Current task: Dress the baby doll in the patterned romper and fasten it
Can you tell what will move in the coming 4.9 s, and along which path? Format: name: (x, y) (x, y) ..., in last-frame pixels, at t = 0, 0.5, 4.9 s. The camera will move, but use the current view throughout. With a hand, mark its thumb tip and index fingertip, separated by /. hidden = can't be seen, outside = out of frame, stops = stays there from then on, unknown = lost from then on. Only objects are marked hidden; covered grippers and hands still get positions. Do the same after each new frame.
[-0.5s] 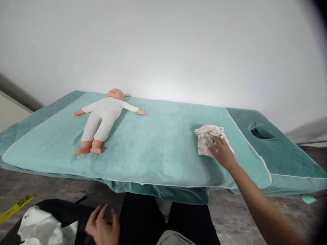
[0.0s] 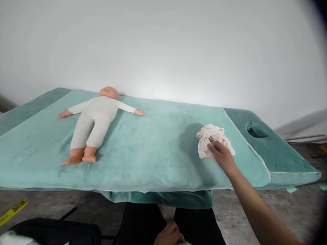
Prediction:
patterned long-sleeved baby top: (213, 135) (194, 144) (172, 171)
patterned baby pants: (208, 147) (261, 194) (261, 194)
left hand: outside/(184, 244) (186, 232)/(183, 236) (160, 156)/(164, 149)
right hand: (208, 145)/(208, 149) (161, 173)/(160, 178) unknown

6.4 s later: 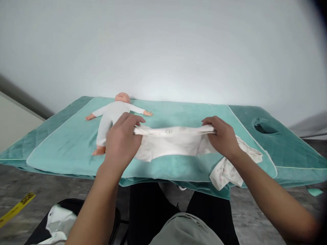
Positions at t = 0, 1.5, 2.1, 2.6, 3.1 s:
patterned long-sleeved baby top: (174, 141) (174, 123) (175, 126) stops
left hand: (140, 133)/(147, 126) (158, 123)/(156, 119) (156, 141)/(158, 140) (140, 128)/(137, 129) (136, 120)/(135, 122)
right hand: (211, 132)/(201, 125) (190, 124)/(191, 118) (198, 140)/(196, 139) (209, 126)/(211, 127) (209, 118)/(209, 120)

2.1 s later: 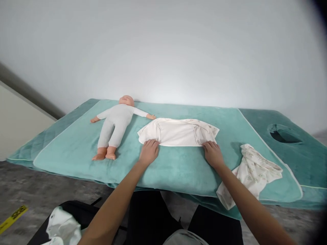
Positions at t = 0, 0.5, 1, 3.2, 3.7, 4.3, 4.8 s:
baby doll: (120, 117) (120, 117) (120, 117) (120, 117) (119, 118) (148, 120) (181, 136)
patterned long-sleeved baby top: (178, 133) (178, 134) (177, 133) (160, 134) stops
left hand: (158, 147)/(160, 146) (142, 132)/(140, 133) (139, 124)/(138, 125) unknown
right hand: (204, 148)/(201, 147) (216, 132)/(219, 133) (217, 124)/(217, 126) (152, 122)/(152, 125) (125, 106)/(128, 110) (150, 99)/(151, 103) (183, 118)/(187, 115)

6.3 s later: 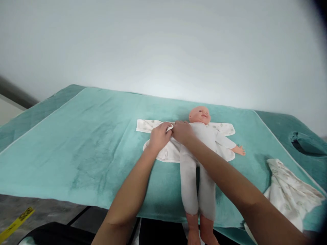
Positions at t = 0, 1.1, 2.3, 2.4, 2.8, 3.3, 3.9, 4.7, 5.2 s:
baby doll: (200, 140) (205, 141) (192, 145) (191, 144) (184, 140) (194, 145) (204, 144) stops
patterned long-sleeved baby top: (170, 148) (178, 141) (199, 146) (198, 144) (206, 143) (209, 145) (189, 141) (193, 134) (195, 133)
left hand: (169, 131)/(172, 128) (179, 111)/(177, 118) (202, 121)/(206, 120) (200, 119)/(204, 119) (195, 121)/(198, 121) (210, 128)/(213, 127) (173, 128)/(172, 128) (173, 127)/(173, 127) unknown
right hand: (172, 130)/(172, 129) (205, 137)/(205, 131) (208, 136)/(204, 131) (212, 134)/(210, 129) (242, 128)/(233, 130) (224, 149)/(209, 133) (212, 140)/(205, 145) (212, 137)/(208, 132) (231, 187)/(226, 176)

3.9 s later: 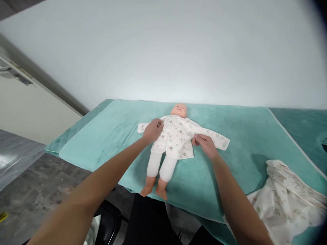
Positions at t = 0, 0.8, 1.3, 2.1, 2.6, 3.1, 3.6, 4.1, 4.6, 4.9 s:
patterned long-sleeved baby top: (175, 137) (181, 131) stops
patterned baby pants: (286, 203) (286, 203) (286, 203) (264, 218) (167, 226) (164, 225) (162, 228) (170, 232) outside (166, 208)
right hand: (195, 136)/(191, 141) (196, 133)/(196, 130) (214, 183)/(212, 172) (255, 170)/(261, 179) (153, 201)/(157, 196) (160, 211)/(162, 214) outside/(165, 236) outside/(159, 238) unknown

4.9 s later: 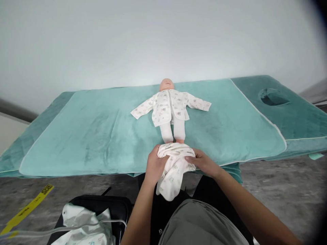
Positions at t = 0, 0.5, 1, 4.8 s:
patterned baby pants: (174, 168) (184, 161) (176, 144) (174, 147)
left hand: (172, 152)/(170, 150) (178, 150)/(179, 147) (171, 123)/(172, 121) unknown
right hand: (185, 158)/(180, 155) (188, 143)/(185, 144) (186, 125)/(187, 128) (168, 129)/(167, 127)

